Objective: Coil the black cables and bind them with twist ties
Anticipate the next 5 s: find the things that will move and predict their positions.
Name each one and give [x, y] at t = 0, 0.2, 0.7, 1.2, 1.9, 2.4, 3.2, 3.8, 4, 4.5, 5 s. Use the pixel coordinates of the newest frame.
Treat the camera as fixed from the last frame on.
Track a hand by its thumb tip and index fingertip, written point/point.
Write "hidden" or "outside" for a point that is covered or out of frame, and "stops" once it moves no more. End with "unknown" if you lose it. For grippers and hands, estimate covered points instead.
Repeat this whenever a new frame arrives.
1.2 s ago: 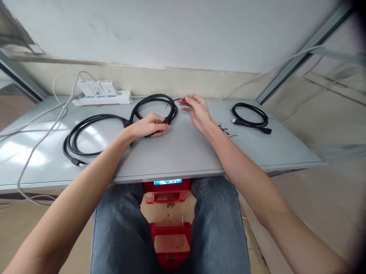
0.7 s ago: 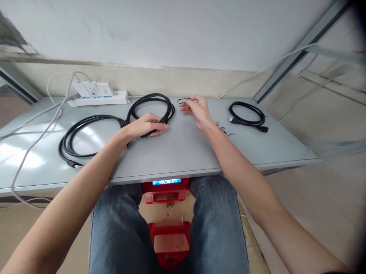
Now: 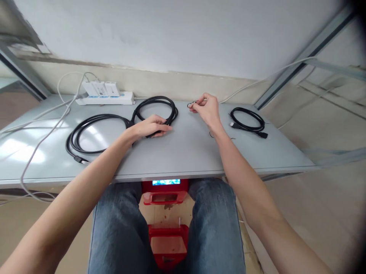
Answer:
coiled black cable: [155, 115] [153, 115] [153, 115] [153, 115] [153, 109] [165, 115] [153, 96] [164, 106] [169, 100] [168, 92] [156, 76]
black twist tie: [192, 104] [202, 110] [215, 121] [215, 123] hidden hidden hidden hidden hidden hidden hidden
left hand: [174, 130]/[159, 135] [174, 129]/[159, 135] [175, 130]/[158, 135] [175, 131]/[159, 135] [176, 124]/[166, 130] [157, 97]/[148, 90] [139, 85]/[133, 100] [152, 95]/[147, 104] [160, 103]/[155, 110] [160, 106]/[159, 110] [155, 97]/[154, 101]
right hand: [190, 106]/[197, 103] [198, 109]/[205, 107] [216, 121]/[216, 123] [217, 117]/[214, 119] [164, 93]/[167, 91] [175, 88]/[173, 92] [166, 101]/[171, 105] [178, 90]/[188, 98] [186, 84]/[193, 94] [198, 81]/[190, 83] [167, 95]/[168, 96]

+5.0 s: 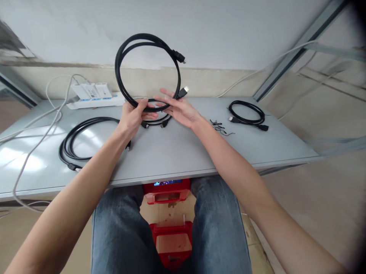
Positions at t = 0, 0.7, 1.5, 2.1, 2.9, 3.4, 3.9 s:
coiled black cable: [148, 73] [150, 74] [149, 92] [154, 100] [178, 97] [164, 82] [147, 100]
left hand: [149, 96]/[148, 100] [151, 95]/[148, 100] [146, 91]/[146, 99] [147, 95]/[136, 112] [155, 108]/[154, 109] [168, 122]/[166, 117] [156, 100]/[155, 106]
right hand: [160, 93]/[162, 94] [158, 113]/[163, 107] [152, 98]/[161, 104] [155, 95]/[163, 103] [158, 103]/[156, 109] [162, 114]/[155, 117] [165, 106]/[154, 110]

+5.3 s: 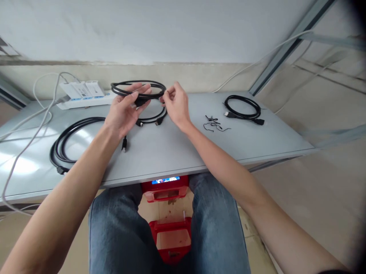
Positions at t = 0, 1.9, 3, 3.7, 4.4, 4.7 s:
coiled black cable: [139, 90] [157, 96] [144, 108] stops
left hand: [144, 92]/[141, 86] [117, 83]/[123, 94] [127, 92]/[120, 106] [125, 98]/[121, 105] stops
right hand: [156, 89]/[159, 95] [180, 86]/[186, 87] [168, 103]/[174, 109] [170, 103]/[172, 103] [167, 104]/[171, 106] [170, 104]/[170, 103]

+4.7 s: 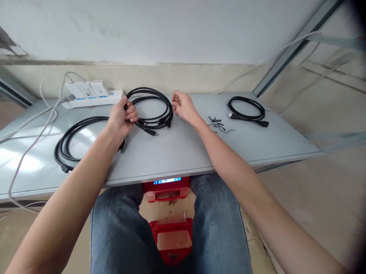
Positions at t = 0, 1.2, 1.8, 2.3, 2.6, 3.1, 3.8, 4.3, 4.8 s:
right hand: [173, 105]/[173, 103] [173, 105]/[168, 108] [167, 105]/[169, 109] [170, 105]/[173, 108] [170, 106]/[173, 107] [170, 106]/[168, 105] [169, 98]/[174, 101] [175, 93]/[179, 98] [171, 106]/[171, 107]

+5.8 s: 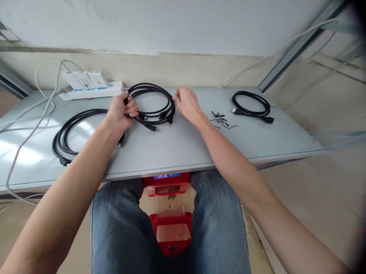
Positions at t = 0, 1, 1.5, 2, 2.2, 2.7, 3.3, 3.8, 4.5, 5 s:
coiled black cable: [149, 104] [151, 101] [149, 103] [149, 101] [149, 100] [149, 102] [149, 105] [148, 101] [148, 95] [147, 102]
left hand: [130, 93]/[125, 99] [128, 89]/[126, 98] [129, 91]/[124, 99] [126, 93]/[124, 98] [129, 90]/[124, 98] [128, 92]/[124, 99] [129, 92]/[123, 100] [126, 86]/[122, 95] [124, 82]/[120, 93] [125, 92]/[120, 98]
right hand: [175, 100]/[177, 100] [171, 85]/[179, 91] [170, 99]/[174, 99] [172, 93]/[172, 95] [167, 86]/[171, 93] [171, 94]/[172, 95] [173, 105]/[174, 102] [172, 96]/[172, 101] [174, 94]/[176, 95] [167, 98]/[172, 100]

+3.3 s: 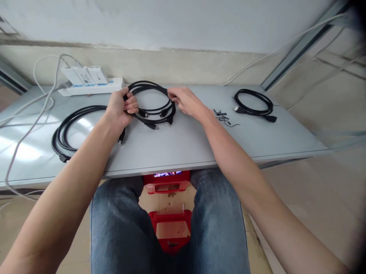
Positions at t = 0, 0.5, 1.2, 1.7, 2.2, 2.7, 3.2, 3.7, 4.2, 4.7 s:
coiled black cable: [150, 102] [149, 98] [149, 92] [148, 99] [148, 100] [148, 101] [150, 102] [150, 103] [150, 102] [150, 99]
black twist tie: hidden hidden hidden hidden [173, 94] [176, 88] [185, 82] [222, 114] [225, 115] [225, 115]
left hand: [130, 88]/[124, 96] [127, 82]/[122, 91] [124, 78]/[121, 90] [126, 89]/[121, 94] [127, 87]/[121, 95] [128, 90]/[124, 94] [130, 89]/[125, 93] [128, 91]/[125, 94] [129, 90]/[125, 94] [133, 89]/[129, 88]
right hand: [174, 102]/[176, 99] [173, 93]/[174, 99] [175, 92]/[178, 92] [168, 95]/[174, 97] [163, 92]/[170, 94] [169, 86]/[179, 87] [180, 81]/[191, 80] [224, 118]/[224, 118] [233, 113]/[228, 111] [247, 106]/[244, 104]

